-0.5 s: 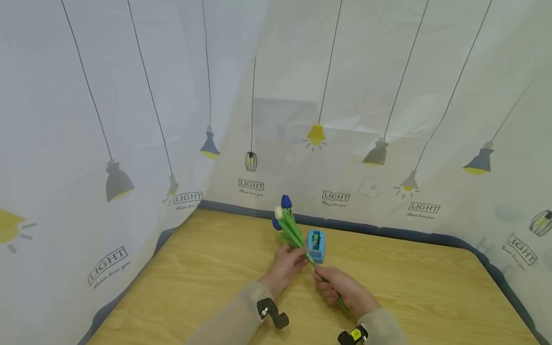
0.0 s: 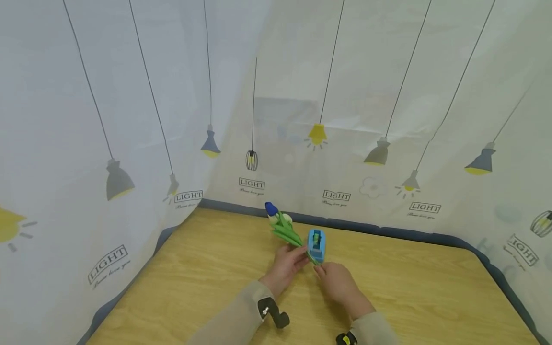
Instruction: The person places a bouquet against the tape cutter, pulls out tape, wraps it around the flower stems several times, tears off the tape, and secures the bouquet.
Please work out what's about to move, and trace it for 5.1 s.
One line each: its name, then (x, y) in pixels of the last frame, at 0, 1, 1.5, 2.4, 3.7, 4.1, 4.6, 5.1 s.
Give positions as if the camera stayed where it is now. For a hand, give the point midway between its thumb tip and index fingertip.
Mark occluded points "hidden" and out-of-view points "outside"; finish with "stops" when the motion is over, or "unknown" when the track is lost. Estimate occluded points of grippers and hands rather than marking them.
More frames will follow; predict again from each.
blue and white tulip bouquet: (299, 244) (301, 252) (304, 255) (304, 255) (315, 242) (313, 239) (311, 237) (310, 233)
left hand: (306, 241) (309, 250) (310, 253) (310, 255) (315, 236) (316, 231) (313, 228) (310, 224)
right hand: (316, 269) (326, 261) (319, 253) (316, 255) (321, 245) (323, 242) stops

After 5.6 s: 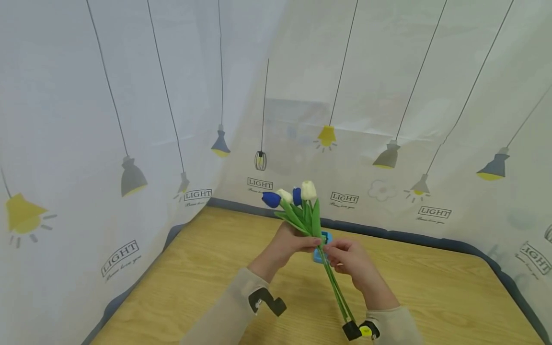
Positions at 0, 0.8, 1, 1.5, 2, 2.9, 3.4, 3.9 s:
blue and white tulip bouquet: (316, 237) (316, 236) (322, 234) (338, 231) (340, 231) (328, 229) (290, 232) hidden
left hand: (317, 228) (317, 226) (315, 224) (333, 250) (336, 255) (321, 252) (284, 252) unknown
right hand: (321, 245) (318, 248) (320, 244) (333, 232) (334, 231) (335, 232) (337, 236) unknown

